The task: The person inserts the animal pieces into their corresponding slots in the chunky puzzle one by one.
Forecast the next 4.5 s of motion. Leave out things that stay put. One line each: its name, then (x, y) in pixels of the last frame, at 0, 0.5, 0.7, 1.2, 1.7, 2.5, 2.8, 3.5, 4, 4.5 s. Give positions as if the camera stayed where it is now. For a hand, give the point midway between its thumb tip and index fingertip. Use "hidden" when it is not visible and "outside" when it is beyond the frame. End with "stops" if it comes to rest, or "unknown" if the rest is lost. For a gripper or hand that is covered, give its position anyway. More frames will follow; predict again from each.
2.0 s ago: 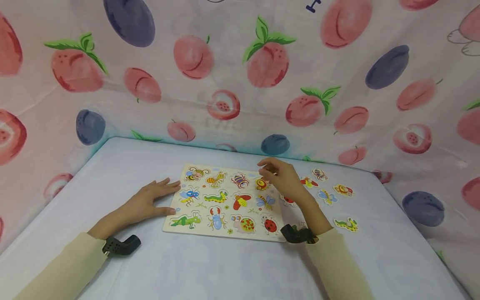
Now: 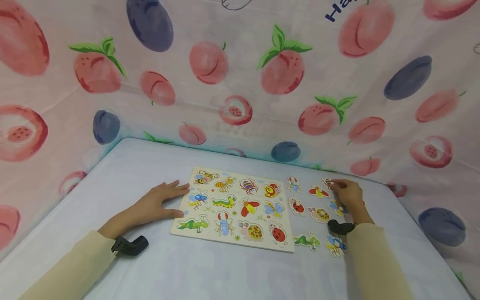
striped spider puzzle piece: (329, 184) (329, 183) (328, 184) (329, 185) (328, 177) (301, 168) (293, 169) (274, 168) (261, 171) (253, 176)
right hand: (332, 182) (333, 182) (333, 182) (332, 182) (331, 175) (305, 167) (296, 168) (277, 167) (264, 170) (257, 175)

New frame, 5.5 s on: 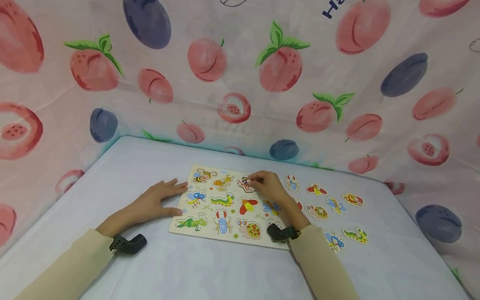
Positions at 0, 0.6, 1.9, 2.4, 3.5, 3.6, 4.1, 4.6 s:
right hand: (249, 181) (249, 181) (248, 183) (248, 181) (283, 164) (289, 163) (318, 169) (350, 178)

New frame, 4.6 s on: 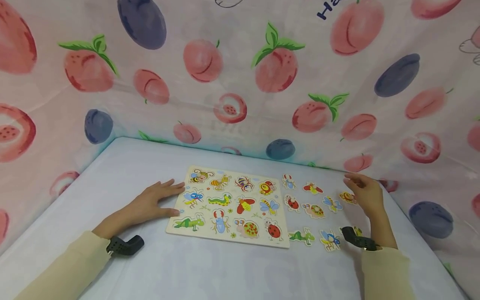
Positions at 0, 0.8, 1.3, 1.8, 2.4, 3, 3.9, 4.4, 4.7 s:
yellow and red bug puzzle piece: (348, 197) (347, 197) (347, 197) (347, 196) (346, 196) (344, 191) (329, 178) (318, 174) (312, 173)
right hand: (345, 177) (352, 190) (351, 194) (352, 195) (351, 196) (350, 189) (331, 176) (321, 173) (314, 171)

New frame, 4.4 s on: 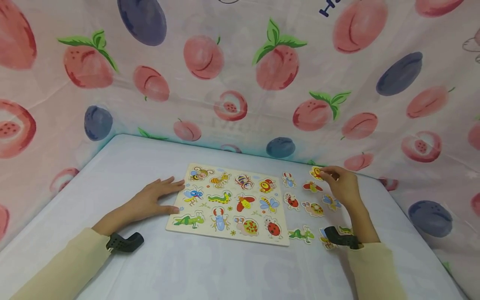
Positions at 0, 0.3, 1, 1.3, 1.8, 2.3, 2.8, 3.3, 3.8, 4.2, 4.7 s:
yellow and red bug puzzle piece: (318, 172) (312, 171) (296, 171) (286, 174) (275, 180) (269, 183) (266, 185) stops
right hand: (321, 172) (314, 170) (299, 169) (289, 172) (278, 178) (272, 181) (271, 182) stops

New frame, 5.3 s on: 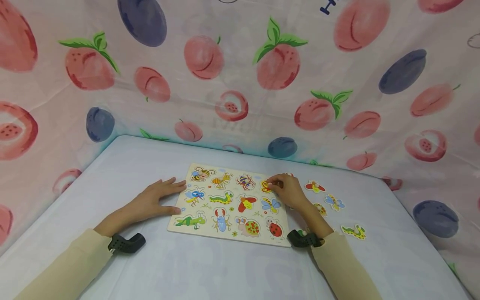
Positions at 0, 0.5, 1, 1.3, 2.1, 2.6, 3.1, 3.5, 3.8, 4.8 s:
right hand: (269, 184) (268, 186) (269, 185) (268, 186) (273, 182) (294, 171) (323, 171) (334, 172) (336, 188) (333, 235)

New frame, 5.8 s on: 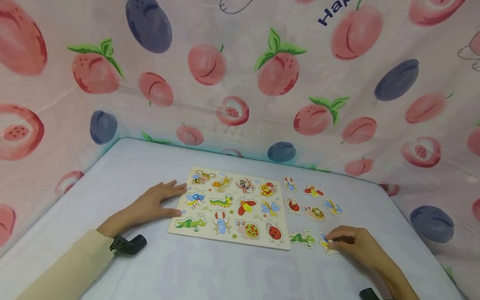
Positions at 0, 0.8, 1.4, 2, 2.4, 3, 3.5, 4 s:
blue and yellow fly puzzle piece: (329, 242) (326, 239) (323, 235) (307, 224) (296, 215) (269, 207) (248, 202) (233, 200)
right hand: (327, 240) (328, 236) (325, 234) (308, 224) (296, 215) (270, 204) (249, 200) (234, 197)

